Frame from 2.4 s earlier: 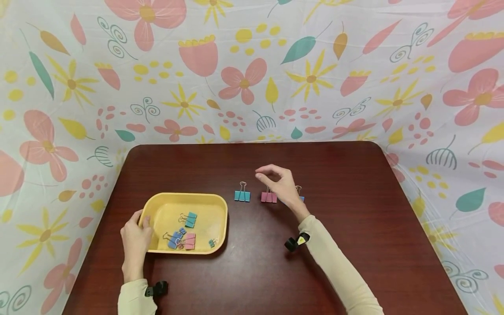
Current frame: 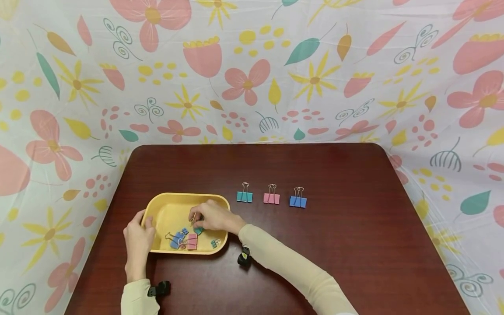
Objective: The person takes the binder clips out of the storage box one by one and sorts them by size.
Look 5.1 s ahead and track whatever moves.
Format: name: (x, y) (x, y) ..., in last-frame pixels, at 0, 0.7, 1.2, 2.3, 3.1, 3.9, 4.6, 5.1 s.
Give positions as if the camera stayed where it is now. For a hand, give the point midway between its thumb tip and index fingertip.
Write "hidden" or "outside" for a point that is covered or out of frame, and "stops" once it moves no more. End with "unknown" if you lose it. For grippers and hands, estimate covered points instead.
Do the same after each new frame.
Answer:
medium teal binder clip: (198, 228) (194, 221) (194, 215) (211, 206) (231, 206) (240, 221) stops
right hand: (199, 225) (197, 212) (198, 206) (216, 198) (237, 196) (245, 213) (246, 208) (241, 196)

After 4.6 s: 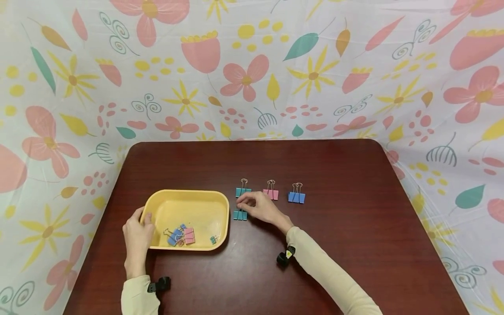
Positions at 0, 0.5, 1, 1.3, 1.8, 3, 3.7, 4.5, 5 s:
right hand: (246, 205) (240, 192) (231, 192) (225, 193) (214, 200) (189, 231) (196, 241) (192, 220) (193, 219)

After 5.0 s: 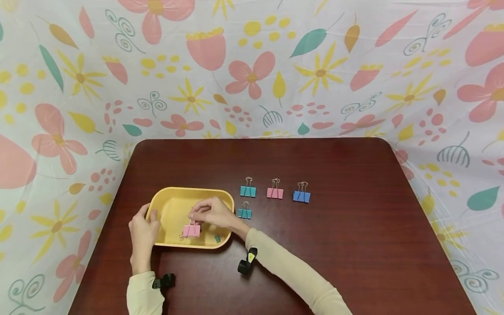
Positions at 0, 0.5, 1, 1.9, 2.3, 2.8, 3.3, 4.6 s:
medium pink binder clip: (191, 229) (194, 222) (193, 222) (216, 211) (226, 211) (245, 210) (265, 213) (270, 216)
right hand: (197, 217) (200, 209) (200, 208) (220, 198) (231, 197) (251, 197) (272, 201) (271, 199)

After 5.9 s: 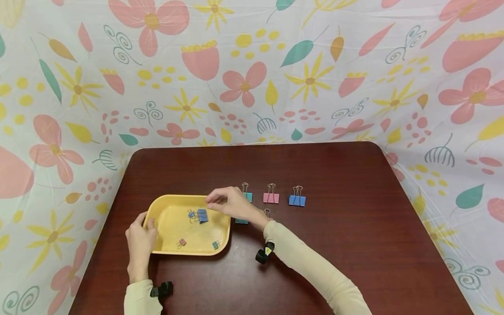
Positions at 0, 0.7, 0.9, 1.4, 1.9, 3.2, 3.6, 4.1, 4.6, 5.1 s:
medium blue binder clip: (202, 215) (200, 216) (200, 216) (200, 228) (196, 225) (226, 208) (242, 207) (262, 207) (276, 212) (291, 219)
right hand: (214, 206) (199, 216) (196, 217) (199, 223) (195, 218) (227, 199) (243, 198) (265, 198) (280, 202) (296, 209)

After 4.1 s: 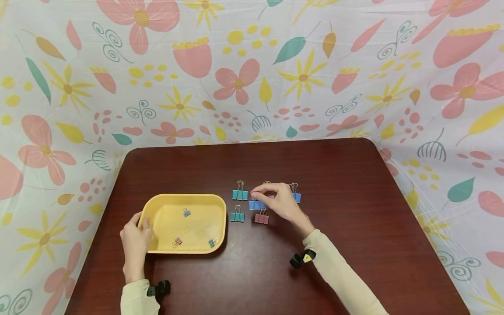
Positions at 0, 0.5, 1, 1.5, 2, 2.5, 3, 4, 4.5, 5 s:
medium blue binder clip: (257, 205) (271, 209) (286, 216) stops
right hand: (259, 196) (275, 199) (291, 206) (295, 210) (295, 203) (280, 192) (236, 196) (190, 215) (187, 240) (188, 249)

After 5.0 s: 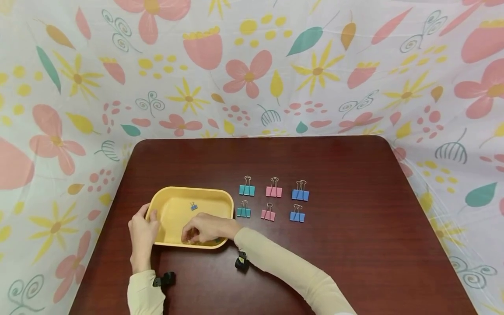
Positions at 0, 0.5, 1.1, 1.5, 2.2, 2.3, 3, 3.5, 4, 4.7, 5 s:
small teal binder clip: hidden hidden hidden (204, 225) (213, 210) (215, 209) (236, 213) (244, 224) (242, 237) stops
right hand: (194, 243) (215, 239) (221, 238) (212, 223) (219, 206) (221, 205) (241, 208) (249, 217) (247, 230) (244, 232) (243, 216)

